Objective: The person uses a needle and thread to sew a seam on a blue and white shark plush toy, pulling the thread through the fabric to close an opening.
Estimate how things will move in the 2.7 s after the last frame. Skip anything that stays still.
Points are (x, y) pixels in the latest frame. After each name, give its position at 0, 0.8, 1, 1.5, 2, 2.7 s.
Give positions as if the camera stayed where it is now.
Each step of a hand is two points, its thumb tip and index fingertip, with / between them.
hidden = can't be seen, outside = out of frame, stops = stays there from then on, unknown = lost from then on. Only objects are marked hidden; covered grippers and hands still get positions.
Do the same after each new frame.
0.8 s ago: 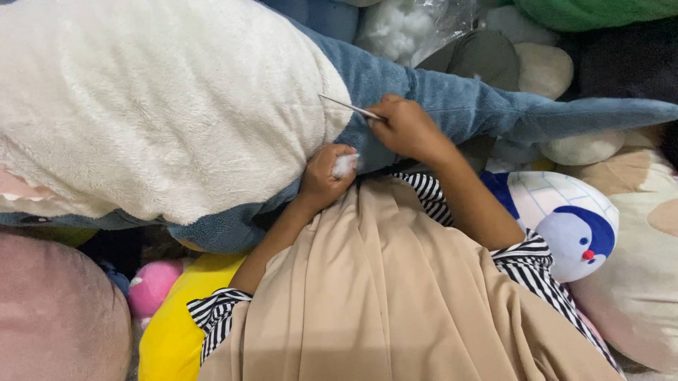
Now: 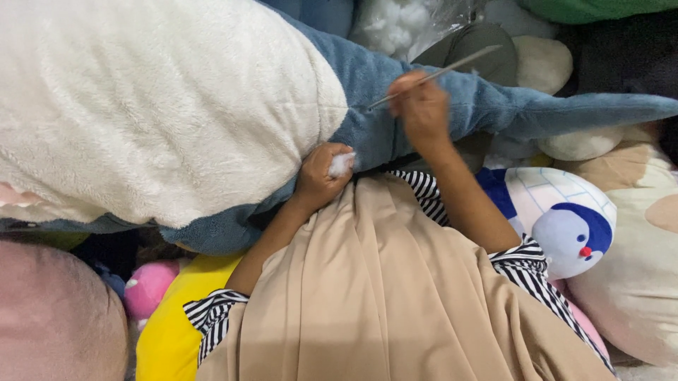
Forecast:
long metal needle: (432, 76) (427, 93) (391, 99) (368, 125) (345, 149) (337, 151)
wad of white stuffing: (340, 164) (338, 161) (341, 159) (329, 153) stops
left hand: (350, 159)/(348, 151) (349, 161)/(345, 145) (349, 160)/(346, 143) (333, 150)/(329, 138) (333, 147)/(325, 134) (342, 153)/(330, 138)
right hand: (406, 83)/(392, 93) (401, 89)/(394, 99) (365, 102)/(371, 106) (429, 101)/(419, 107) (343, 169)/(346, 145) (345, 156)/(340, 146)

